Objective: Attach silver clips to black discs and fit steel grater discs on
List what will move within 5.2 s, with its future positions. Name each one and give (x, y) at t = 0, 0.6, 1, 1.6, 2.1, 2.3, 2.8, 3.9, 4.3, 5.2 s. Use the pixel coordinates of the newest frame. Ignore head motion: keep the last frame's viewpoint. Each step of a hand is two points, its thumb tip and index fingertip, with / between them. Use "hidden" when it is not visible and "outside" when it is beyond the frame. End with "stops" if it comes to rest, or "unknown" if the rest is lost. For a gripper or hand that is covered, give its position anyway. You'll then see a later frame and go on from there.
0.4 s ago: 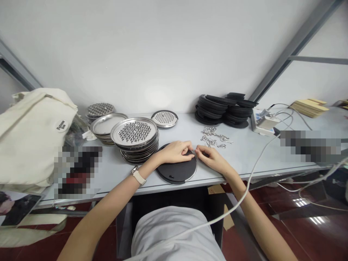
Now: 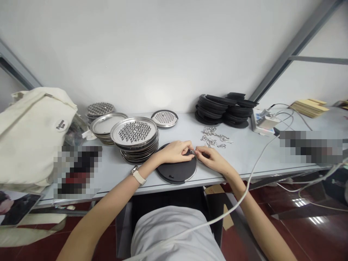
small silver metal clip: (192, 152) (192, 151) (193, 152) (194, 152) (196, 151) (199, 146) (192, 150) stops
right hand: (195, 152)/(201, 160) (194, 153)/(200, 161) (194, 152)/(201, 161) (195, 152)/(203, 159) (196, 150)/(205, 156) (199, 146)/(204, 154) (194, 151)/(199, 160) stops

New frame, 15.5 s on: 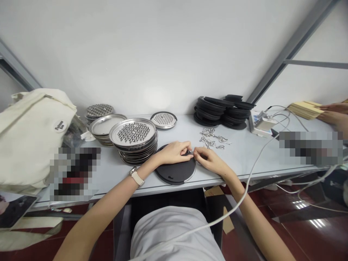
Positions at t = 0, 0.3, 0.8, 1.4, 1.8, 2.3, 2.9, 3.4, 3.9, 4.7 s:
small silver metal clip: (191, 152) (192, 152) (192, 153) (193, 152) (193, 153) (197, 148) (192, 151) stops

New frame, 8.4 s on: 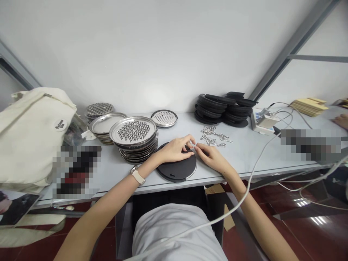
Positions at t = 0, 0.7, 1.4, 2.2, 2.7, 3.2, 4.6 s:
left hand: (192, 155)/(195, 145) (192, 154)/(194, 146) (191, 153)/(193, 146) (192, 154)/(194, 145) (191, 154)/(194, 146) (192, 155)/(195, 146) (190, 147)/(192, 148)

